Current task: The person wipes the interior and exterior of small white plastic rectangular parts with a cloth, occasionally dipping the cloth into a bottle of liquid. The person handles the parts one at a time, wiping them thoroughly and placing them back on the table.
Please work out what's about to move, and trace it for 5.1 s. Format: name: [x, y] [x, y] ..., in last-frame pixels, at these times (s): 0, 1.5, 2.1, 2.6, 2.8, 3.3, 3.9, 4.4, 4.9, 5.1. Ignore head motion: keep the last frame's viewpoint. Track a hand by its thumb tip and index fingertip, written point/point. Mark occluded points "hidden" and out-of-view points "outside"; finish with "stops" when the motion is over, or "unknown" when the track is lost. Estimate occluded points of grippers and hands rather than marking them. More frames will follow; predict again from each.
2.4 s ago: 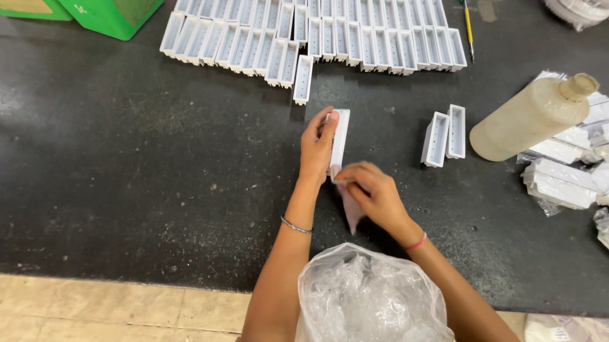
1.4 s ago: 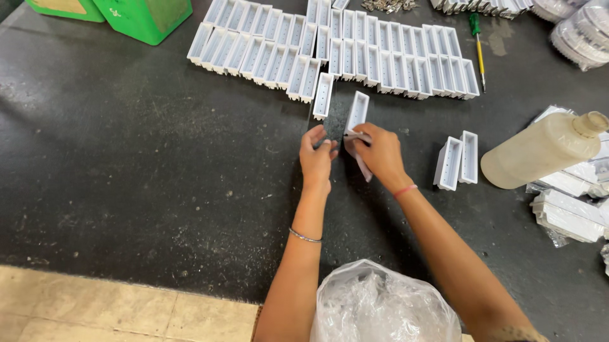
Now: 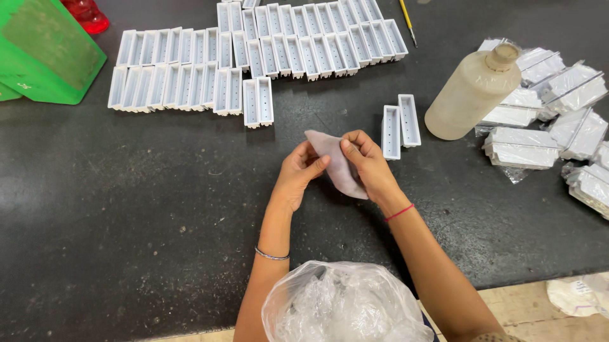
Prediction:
small pale lilac cloth: [337, 164] [326, 162] [534, 30] [486, 35] [479, 39] [477, 45] hidden hidden hidden hidden
translucent plastic bottle: [471, 93] [471, 93] [471, 93] [471, 93] [471, 93] [464, 102] [538, 65] [565, 44] [478, 105] [476, 104]
left hand: [326, 156]/[324, 141] [314, 153]/[322, 150] [311, 147]/[317, 150] [307, 147]/[313, 151] [304, 147]/[311, 150] [306, 145]/[313, 150] [302, 141]/[310, 144] [300, 141]/[308, 145] [306, 142]/[314, 146] [309, 143]/[317, 148]
right hand: [346, 142]/[341, 145] [335, 148]/[329, 155] [539, 27]/[542, 21] [487, 42]/[497, 33] [481, 50]/[485, 29] [462, 56]/[480, 58] [608, 49]/[579, 70] outside [510, 17]/[523, 28] [459, 56]/[460, 62]

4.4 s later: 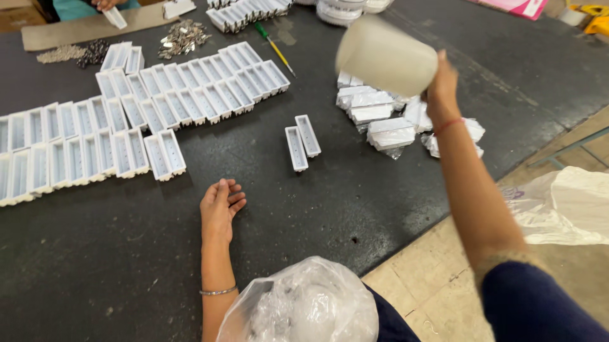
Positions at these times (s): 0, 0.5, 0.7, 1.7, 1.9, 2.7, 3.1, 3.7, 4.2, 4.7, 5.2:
white rectangular plastic part: [296, 148] [296, 148] [296, 148] [254, 161] [231, 174] [227, 183] [226, 177] [220, 191] [216, 194] [232, 192] [249, 190]
white rectangular plastic part: [307, 136] [307, 136] [307, 136] [271, 163] [251, 175] [277, 141] stops
small pale lilac cloth: hidden hidden hidden [284, 158] [264, 169] [284, 168] [272, 179] [266, 190] [260, 190] [267, 195] [285, 169]
translucent plastic bottle: [388, 57] [347, 109] stops
left hand: [222, 182]/[232, 183] [229, 180]/[238, 182] [232, 181]/[241, 183] [258, 178]/[247, 175] [242, 182]/[234, 184] [244, 195]/[220, 198] [240, 190]/[222, 188] [245, 185]/[227, 180] [234, 183]/[228, 181] [246, 183]/[247, 178] [233, 183]/[258, 184]
right hand: [438, 46]/[424, 61] [350, 46]/[362, 52] [327, 79]/[330, 83] [277, 166]/[289, 164] [262, 177]/[271, 171] [287, 150]/[264, 153] [278, 161]/[259, 163] [271, 169]/[262, 176] [268, 178]/[259, 183] [270, 182]/[262, 182] [282, 153]/[283, 147]

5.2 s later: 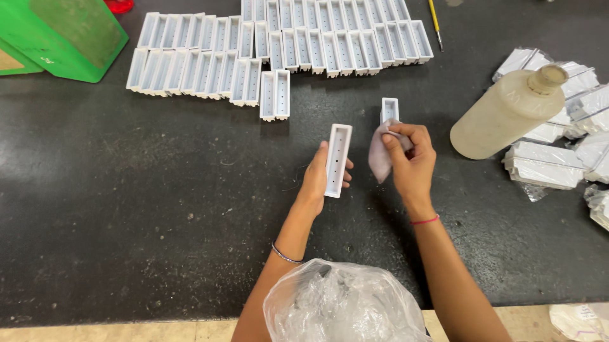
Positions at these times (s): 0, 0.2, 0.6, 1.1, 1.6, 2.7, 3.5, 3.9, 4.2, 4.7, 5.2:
white rectangular plastic part: [337, 160] [347, 164] [349, 170] [325, 151] [326, 150] [313, 142] [319, 147] [311, 141] [313, 147] [322, 146] [313, 141]
small pale lilac cloth: [383, 152] [376, 141] [363, 134] [314, 211] [334, 131] [349, 158] [321, 187] [357, 186] [360, 139] [349, 123] [321, 195]
left hand: [324, 144]/[346, 155] [337, 149]/[348, 144] [345, 153]/[350, 140] [317, 136]/[322, 125] [315, 132]/[324, 119] [303, 124]/[310, 112] [311, 126]/[313, 111] [299, 128]/[307, 113] [300, 127]/[319, 129] [311, 128]/[329, 128] [301, 125]/[318, 123]
right hand: [387, 135]/[390, 128] [381, 146]/[382, 126] [369, 147]/[363, 131] [339, 212]/[315, 209] [348, 145]/[331, 132] [355, 159]/[339, 148] [339, 195]/[320, 191] [354, 183]/[345, 174] [360, 137]/[355, 125] [349, 120]/[354, 100] [341, 195]/[321, 193]

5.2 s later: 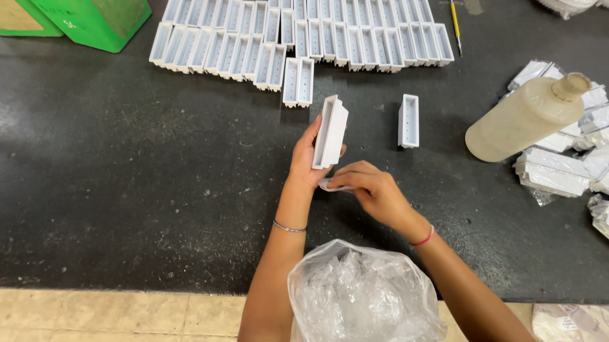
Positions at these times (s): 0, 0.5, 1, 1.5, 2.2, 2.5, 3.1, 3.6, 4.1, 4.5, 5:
white rectangular plastic part: [329, 132] [324, 132] [324, 132] [331, 99] [320, 82] stops
white rectangular plastic part: [409, 121] [409, 121] [409, 121] [409, 121] [409, 121] [404, 122] [350, 134] [328, 144] [345, 158] [319, 141] [336, 152]
small pale lilac cloth: [333, 185] [365, 174] [340, 179] [341, 130] [435, 102] [416, 125] [360, 156] [375, 133] [361, 126] [315, 175] [363, 127]
left hand: [317, 116]/[334, 115] [309, 119]/[318, 109] [314, 120]/[314, 111] [310, 117]/[306, 111] [314, 124]/[325, 123] [338, 136]/[341, 129] [334, 138]/[336, 132] [310, 128]/[326, 138] [329, 138]/[340, 140] [303, 127]/[314, 125] [322, 130]/[335, 134]
right hand: [353, 187]/[334, 182] [364, 171]/[361, 156] [342, 181]/[336, 159] [338, 127]/[339, 115] [439, 95]/[444, 85] [413, 116]/[416, 109] [357, 143]/[356, 135] [377, 128]/[379, 115] [366, 136]/[364, 114] [335, 178]/[313, 174] [374, 137]/[364, 122]

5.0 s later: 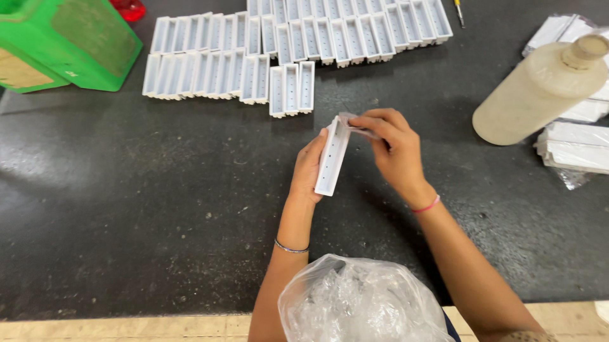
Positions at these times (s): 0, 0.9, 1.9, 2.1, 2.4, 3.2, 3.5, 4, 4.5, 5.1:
white rectangular plastic part: [332, 157] [308, 145] [335, 153] [313, 145] [328, 151] [333, 151] [321, 148] [328, 150] [310, 145] [341, 150]
small pale lilac cloth: [358, 126] [317, 184] [347, 147] [335, 207] [375, 130] [329, 147] [322, 170] [321, 162] [324, 198] [360, 141]
left hand: [321, 132]/[336, 134] [288, 126]/[305, 123] [321, 129]/[332, 129] [296, 125]/[310, 122] [313, 125]/[324, 125] [309, 126]/[329, 117] [293, 125]/[319, 115] [302, 125]/[331, 117] [298, 128]/[306, 116] [343, 133]/[335, 115]
right hand: [372, 134]/[357, 121] [339, 181]/[316, 181] [352, 151]/[340, 142] [351, 203]/[330, 209] [378, 126]/[374, 114] [349, 155]/[332, 144] [342, 167]/[321, 161] [346, 165]/[324, 157] [339, 198]/[317, 199] [362, 130]/[359, 114]

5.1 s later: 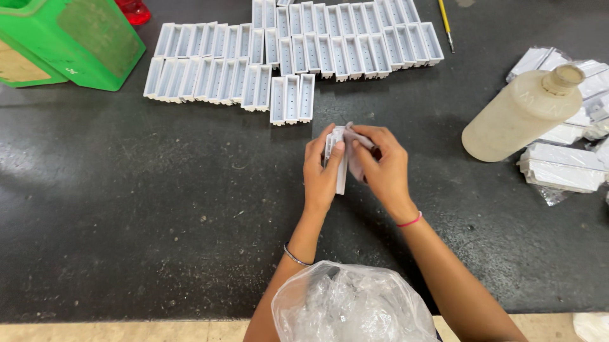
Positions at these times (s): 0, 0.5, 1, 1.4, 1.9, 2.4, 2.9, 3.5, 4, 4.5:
white rectangular plastic part: [337, 160] [295, 150] [305, 153] [319, 158] [309, 156] [319, 153] [306, 149] [307, 157] [317, 153] [329, 153]
small pale lilac cloth: [356, 152] [337, 194] [357, 164] [354, 148] [320, 178] [333, 190] [312, 205] [359, 188] [340, 207] [347, 201]
left hand: [339, 144]/[332, 127] [276, 136]/[282, 125] [293, 136]/[306, 138] [301, 137]/[324, 129] [293, 134]/[313, 123] [304, 131]/[324, 120] [288, 129]/[307, 115] [293, 130]/[320, 118] [302, 135]/[313, 127] [304, 132]/[319, 125]
right hand: [358, 141]/[355, 126] [334, 192]/[325, 183] [356, 158]/[349, 145] [355, 143]/[352, 128] [323, 184]/[312, 171] [325, 181]/[327, 169] [319, 212]/[307, 201] [355, 186]/[349, 175] [335, 209]/[329, 181] [341, 196]/[338, 179]

